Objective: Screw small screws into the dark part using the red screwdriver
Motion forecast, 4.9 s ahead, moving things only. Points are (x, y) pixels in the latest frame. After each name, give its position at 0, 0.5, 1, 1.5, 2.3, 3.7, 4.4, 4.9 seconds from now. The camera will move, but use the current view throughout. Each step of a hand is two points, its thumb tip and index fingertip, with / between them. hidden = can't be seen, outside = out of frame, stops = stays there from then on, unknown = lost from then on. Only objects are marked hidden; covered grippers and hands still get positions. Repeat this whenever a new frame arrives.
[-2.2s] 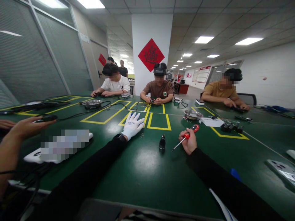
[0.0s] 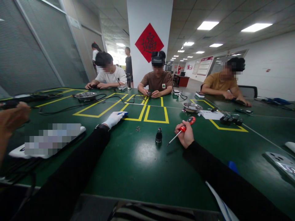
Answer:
red and black screwdriver: (183, 129) (184, 128) (186, 125) (172, 129) (161, 129) (162, 127) (164, 127) (167, 128)
right hand: (183, 121)/(183, 128) (189, 119)/(184, 128) (177, 123)/(179, 122) (173, 125)/(170, 124) (169, 130)/(166, 125) (174, 126)/(171, 124) (175, 125)/(172, 124) (167, 132)/(166, 127)

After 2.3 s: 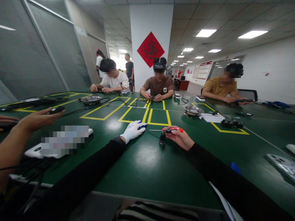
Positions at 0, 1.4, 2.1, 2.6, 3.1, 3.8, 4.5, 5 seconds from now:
red and black screwdriver: (168, 130) (168, 128) (170, 128) (172, 129) (169, 137) (168, 136) (166, 129) (166, 129)
small metal screw: hidden hidden (152, 130) (153, 124) hidden hidden (165, 135) hidden
left hand: (145, 129)/(146, 124) (146, 124)/(147, 127) (149, 129)/(150, 129) (152, 127)/(152, 126) (162, 139)/(161, 136) (161, 139)/(159, 138) (165, 144)/(164, 130) (164, 143)/(164, 137)
right hand: (173, 132)/(170, 127) (177, 128)/(174, 126) (178, 127)/(175, 126) (171, 134)/(170, 129) (167, 138)/(168, 135) (161, 140)/(161, 141) (168, 136)/(167, 136) (165, 140)/(163, 140)

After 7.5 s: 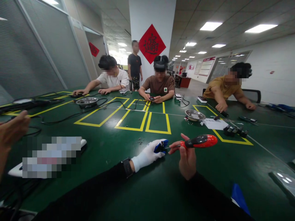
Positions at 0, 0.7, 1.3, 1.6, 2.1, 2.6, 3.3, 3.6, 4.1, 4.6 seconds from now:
red and black screwdriver: (191, 143) (175, 144) (176, 144) (174, 139) (176, 139) (180, 137) (176, 139) (181, 151) (179, 148) (179, 144)
left hand: (164, 154)/(167, 141) (166, 156)/(166, 146) (163, 155)/(165, 146) (164, 154)/(166, 148) (164, 154)/(165, 146) (164, 154)/(166, 147) (165, 154)/(166, 148) (164, 157)/(166, 146) (164, 157)/(166, 145) (165, 155)/(166, 148)
right hand: (182, 146)/(181, 137) (173, 153)/(172, 144) (172, 152)/(171, 147) (173, 147)/(172, 141) (171, 148)/(174, 140) (173, 148)/(176, 142) (172, 149)/(169, 142) (171, 155)/(170, 152) (173, 153)/(173, 150) (174, 150)/(174, 144)

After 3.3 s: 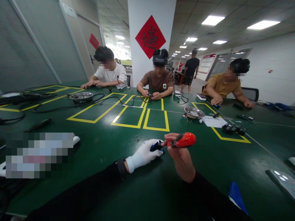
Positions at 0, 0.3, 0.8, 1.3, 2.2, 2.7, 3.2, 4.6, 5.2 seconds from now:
red and black screwdriver: (179, 142) (184, 155) (185, 152) (184, 148) (185, 145) (192, 141) (191, 143) (171, 137) (162, 140)
left hand: (163, 152)/(164, 146) (162, 155)/(164, 143) (162, 155)/(164, 143) (162, 153)/(165, 146) (163, 152)/(165, 147) (162, 152)/(164, 142) (161, 154)/(161, 133) (135, 130)/(136, 123) (136, 128)/(138, 122)
right hand: (170, 148)/(168, 140) (169, 154)/(168, 151) (172, 152)/(171, 148) (172, 148)/(173, 142) (173, 146)/(177, 144) (201, 136)/(193, 137) (193, 134)/(189, 140) (175, 137)/(176, 135) (169, 142)/(168, 138)

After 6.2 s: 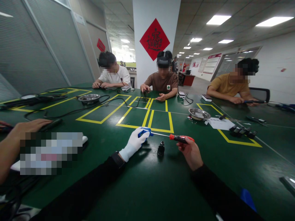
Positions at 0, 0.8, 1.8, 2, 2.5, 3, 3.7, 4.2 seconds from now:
red and black screwdriver: (176, 138) (170, 152) (170, 160) (170, 160) (170, 160) (170, 160) (171, 160) (173, 155)
small metal screw: (153, 133) hidden hidden hidden (165, 146) hidden hidden hidden
left hand: (148, 132)/(150, 133) (159, 141)/(158, 152) (164, 150)/(163, 158) (153, 143)/(158, 140) (164, 157)/(165, 142) (163, 156)/(164, 144) (163, 155)/(162, 137) (166, 151)/(161, 132)
right hand: (187, 138)/(183, 138) (171, 149)/(171, 148) (167, 154)/(167, 154) (170, 151)/(169, 151) (166, 151)/(165, 151) (166, 153)/(164, 153) (173, 155)/(165, 154) (179, 150)/(172, 148)

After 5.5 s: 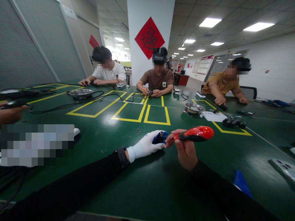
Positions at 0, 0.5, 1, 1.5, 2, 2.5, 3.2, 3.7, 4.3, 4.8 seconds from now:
red and black screwdriver: (189, 135) (188, 126) (193, 132) (190, 127) (189, 128) (185, 129) (187, 132) stops
left hand: (165, 145)/(166, 134) (165, 143)/(165, 137) (165, 143)/(166, 137) (165, 143)/(166, 137) (165, 143)/(166, 137) (165, 145)/(165, 138) stops
right hand: (177, 140)/(174, 134) (177, 132)/(176, 126) (176, 131)/(180, 132) (177, 132)/(178, 122) (176, 133)/(176, 129) (175, 136)/(172, 130) (175, 137)/(170, 136) (175, 137)/(171, 134) (181, 134)/(181, 122) (182, 134)/(185, 121)

